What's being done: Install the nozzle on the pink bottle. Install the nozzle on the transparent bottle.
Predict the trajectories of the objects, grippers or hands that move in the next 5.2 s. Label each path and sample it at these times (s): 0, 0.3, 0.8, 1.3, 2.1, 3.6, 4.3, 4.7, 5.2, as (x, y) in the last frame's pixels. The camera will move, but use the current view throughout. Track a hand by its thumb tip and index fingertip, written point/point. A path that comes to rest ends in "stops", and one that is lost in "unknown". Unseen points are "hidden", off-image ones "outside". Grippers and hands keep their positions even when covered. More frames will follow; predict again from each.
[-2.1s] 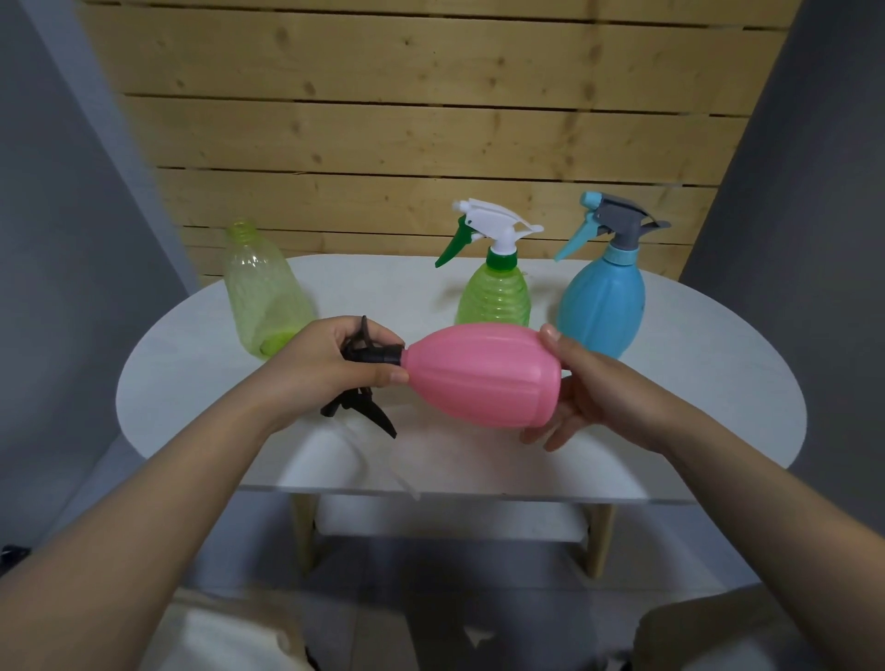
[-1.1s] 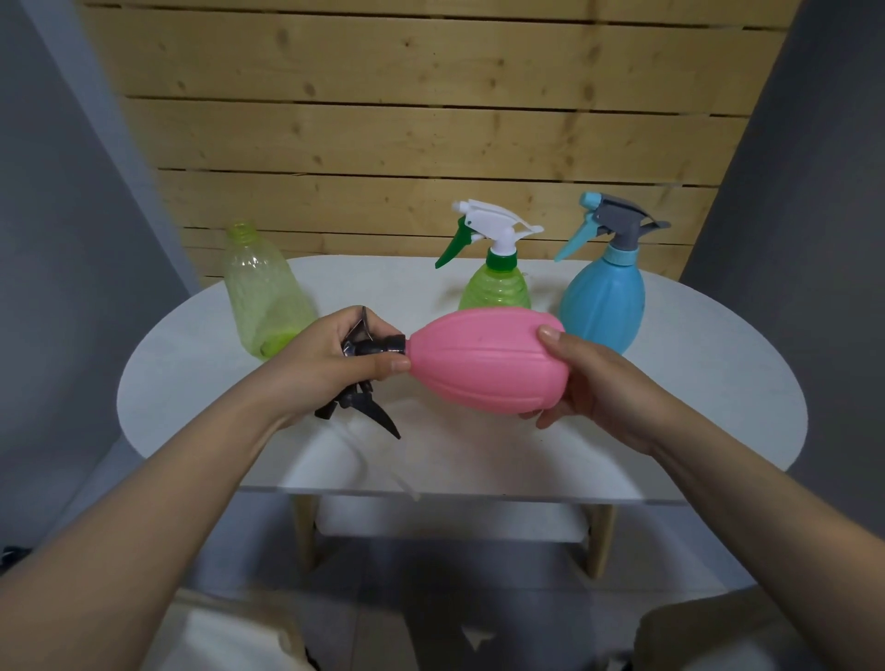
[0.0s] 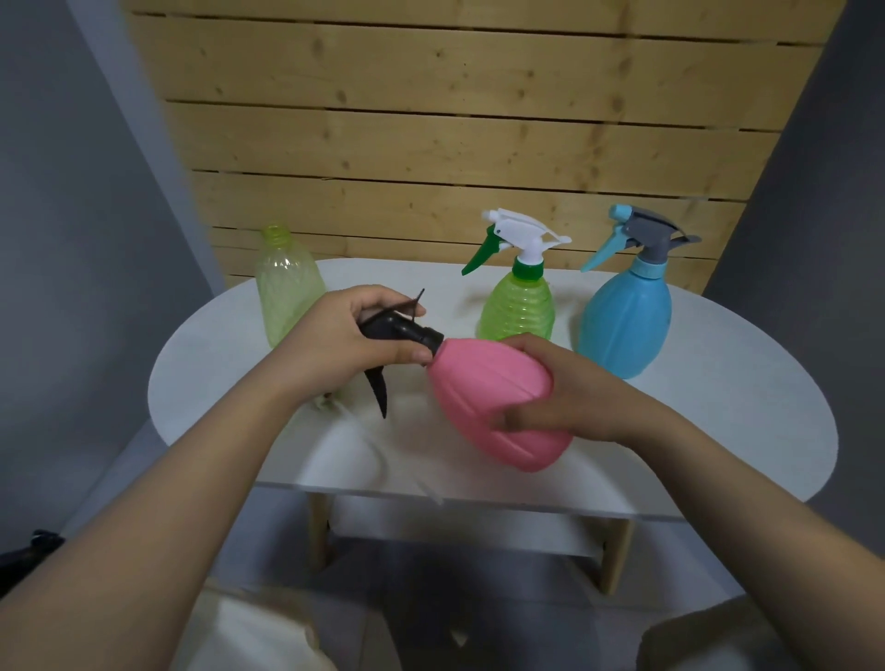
pink bottle: (498, 401) (459, 347) (403, 326) (407, 314) stops
black spray nozzle: (387, 328) (398, 238) (378, 225) (385, 221) stops
transparent yellow-green bottle: (289, 288) (289, 288) (289, 288) (289, 288) (299, 293) (459, 381) (581, 408) (613, 419) (598, 423)
gray and light green spray nozzle: (326, 401) (326, 401) (326, 401) (326, 401) (326, 401) (302, 380) (313, 374) (306, 368) (315, 367)
left hand: (430, 357)/(426, 313) (393, 311)/(396, 314) (393, 302)/(382, 263) (390, 300)/(370, 269) (319, 284)/(263, 259) (339, 385)/(316, 381) (346, 375)/(326, 371) (340, 364)/(312, 368) (352, 364)/(326, 365)
right hand: (485, 418)/(483, 345) (444, 350)/(466, 306) (400, 325)/(424, 278) (416, 337)/(446, 305) (364, 337)/(373, 323) (448, 403)/(454, 333) (581, 416)/(556, 355) (605, 434)/(591, 371) (587, 435)/(575, 376)

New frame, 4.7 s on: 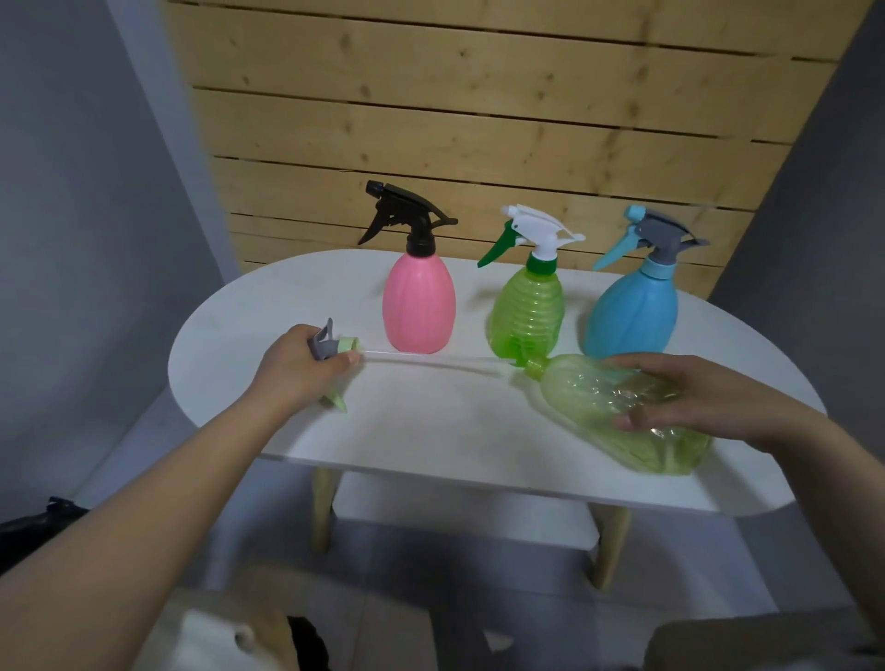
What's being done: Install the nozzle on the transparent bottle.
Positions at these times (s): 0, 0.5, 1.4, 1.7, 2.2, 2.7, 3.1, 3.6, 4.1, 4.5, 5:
transparent yellow-green bottle: (619, 411) (605, 413) (612, 399) (613, 402) (574, 409) (542, 411) (543, 410) (544, 430) (507, 392) (506, 372) (505, 372)
gray and light green spray nozzle: (326, 349) (335, 348) (326, 339) (330, 339) (384, 351) (413, 360) (413, 360) (420, 384) (377, 372) (377, 362) (377, 361)
left hand: (357, 348)/(329, 352) (369, 348)/(342, 349) (359, 338)/(332, 330) (363, 338)/(336, 333) (424, 358)/(397, 329) (451, 384)/(450, 356) (453, 385)/(453, 357) (460, 408)/(457, 381) (419, 394)/(414, 365) (415, 385)/(410, 359) (415, 381)/(411, 359)
right hand: (611, 424)/(599, 364) (593, 424)/(585, 368) (606, 414)/(587, 352) (604, 417)/(585, 354) (569, 423)/(548, 358) (546, 439)/(517, 358) (549, 434)/(516, 357) (542, 433)/(508, 376) (561, 346)/(532, 369) (566, 372)/(546, 328) (560, 389)/(545, 325)

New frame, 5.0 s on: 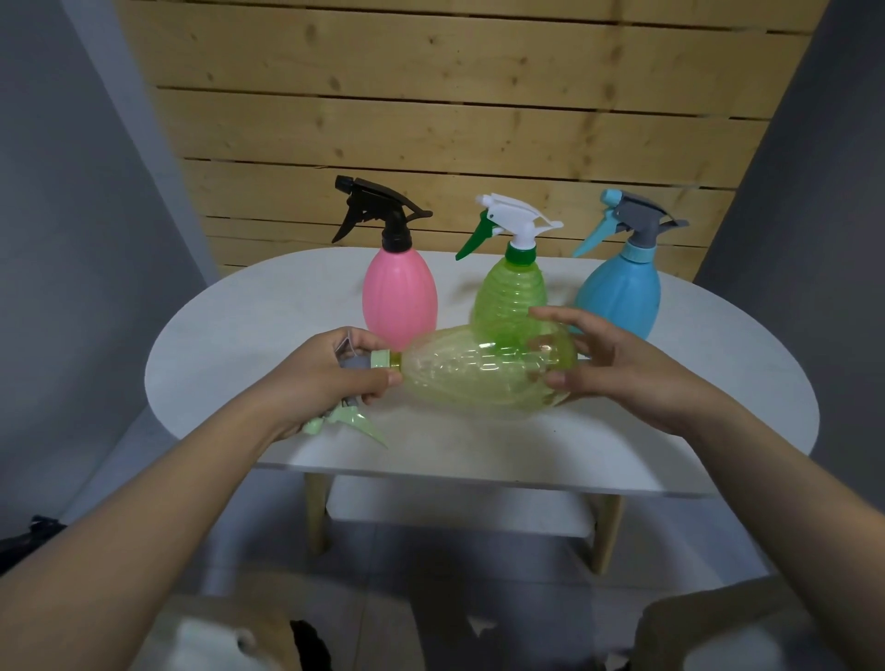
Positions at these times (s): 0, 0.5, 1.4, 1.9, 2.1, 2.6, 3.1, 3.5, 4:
transparent yellow-green bottle: (487, 365) (483, 363) (483, 357) (484, 364) (484, 365) (481, 343) (396, 287) (324, 283) (305, 294)
gray and light green spray nozzle: (353, 361) (347, 355) (349, 352) (348, 359) (348, 359) (337, 318) (262, 177) (209, 141) (265, 178)
left hand: (396, 380)/(391, 357) (395, 371)/(387, 347) (397, 370)/(388, 349) (394, 379)/(384, 355) (393, 382)/(382, 355) (364, 324)/(382, 313) (362, 285)/(377, 267) (351, 285)/(306, 244) (325, 304)/(277, 256)
right hand: (542, 380)/(525, 316) (541, 375)/(526, 312) (549, 348)/(526, 319) (540, 348)/(534, 359) (545, 341)/(528, 361) (540, 321)/(514, 336) (452, 331)/(442, 314) (372, 354)/(395, 328) (405, 363)/(403, 347)

